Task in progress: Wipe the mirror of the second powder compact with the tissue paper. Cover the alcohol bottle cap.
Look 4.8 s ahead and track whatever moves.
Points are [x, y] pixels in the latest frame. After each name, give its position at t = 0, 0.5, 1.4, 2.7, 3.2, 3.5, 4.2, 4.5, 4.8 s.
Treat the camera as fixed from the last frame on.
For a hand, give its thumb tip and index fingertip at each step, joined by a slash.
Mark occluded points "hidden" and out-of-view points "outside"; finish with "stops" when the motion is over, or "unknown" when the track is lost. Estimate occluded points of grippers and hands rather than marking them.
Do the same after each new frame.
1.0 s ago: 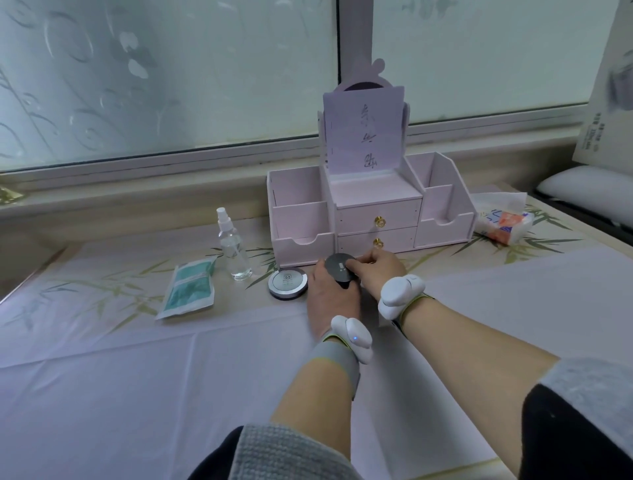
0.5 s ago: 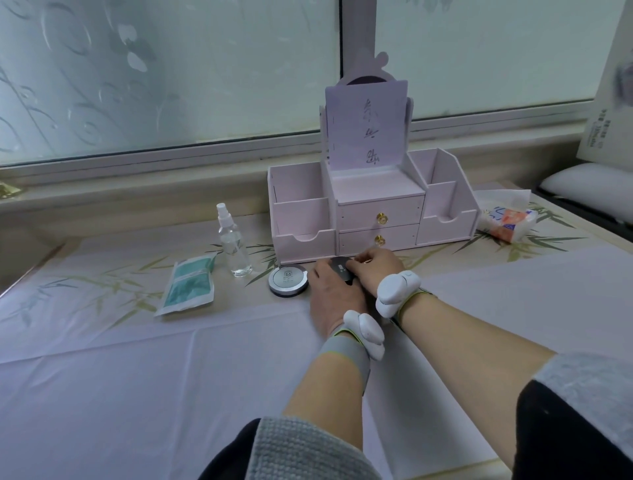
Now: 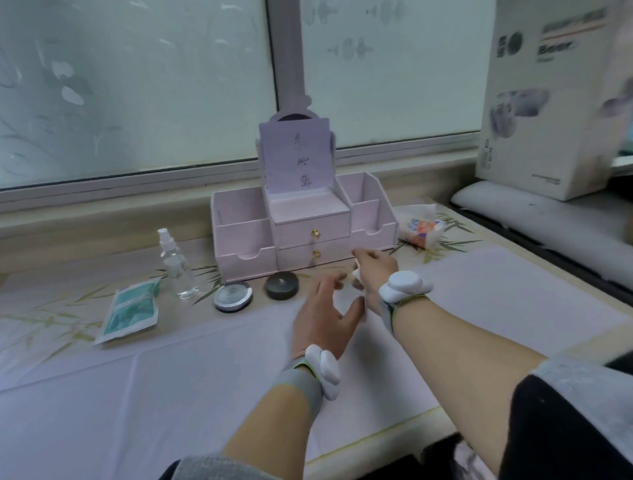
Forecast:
crumpled white tissue: [357, 274] [495, 298] [572, 472] hidden hidden hidden hidden hidden hidden
left hand: [361, 299]/[346, 275] [493, 297]/[501, 296] [558, 462]/[573, 463] [599, 443]/[622, 450] [374, 299]/[386, 301] [214, 321]/[226, 322] [176, 312]/[166, 295] [173, 284]/[151, 273] [186, 260]/[167, 253]
right hand: [354, 254]/[350, 263] [499, 282]/[480, 267] [579, 467]/[571, 464] outside [428, 268]/[429, 287] [259, 284]/[264, 293] [214, 288]/[213, 282] [203, 284]/[199, 268] [201, 279]/[198, 277]

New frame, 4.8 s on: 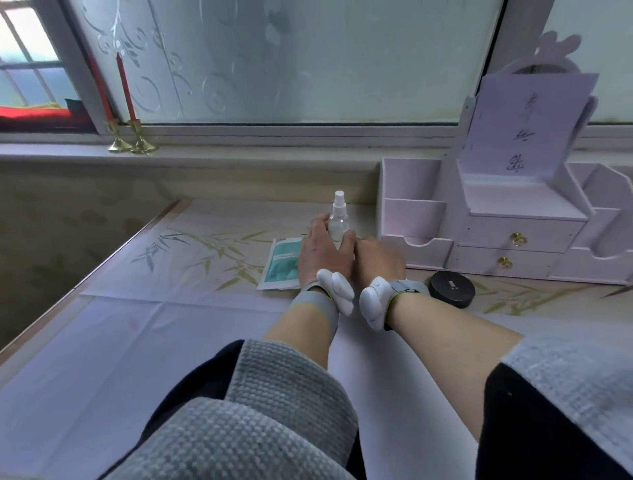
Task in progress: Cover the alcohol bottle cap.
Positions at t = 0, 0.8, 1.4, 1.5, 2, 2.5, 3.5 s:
clear alcohol spray bottle: [338, 228] [353, 235] [349, 244] [348, 245] [337, 250] [342, 236] [350, 224]
small clear bottle cap: hidden [373, 204] [357, 214] [354, 215] [341, 225] [350, 210] [354, 195]
left hand: [350, 231]/[330, 217] [369, 240]/[350, 235] [364, 255]/[345, 236] [363, 257]/[346, 240] [354, 260]/[339, 249] [356, 240]/[341, 225] [355, 231]/[356, 214]
right hand: [357, 254]/[353, 250] [372, 195]/[377, 196] [355, 204]/[351, 201] [356, 207]/[349, 204] [347, 218]/[338, 213] [349, 210]/[346, 202] [360, 192]/[353, 188]

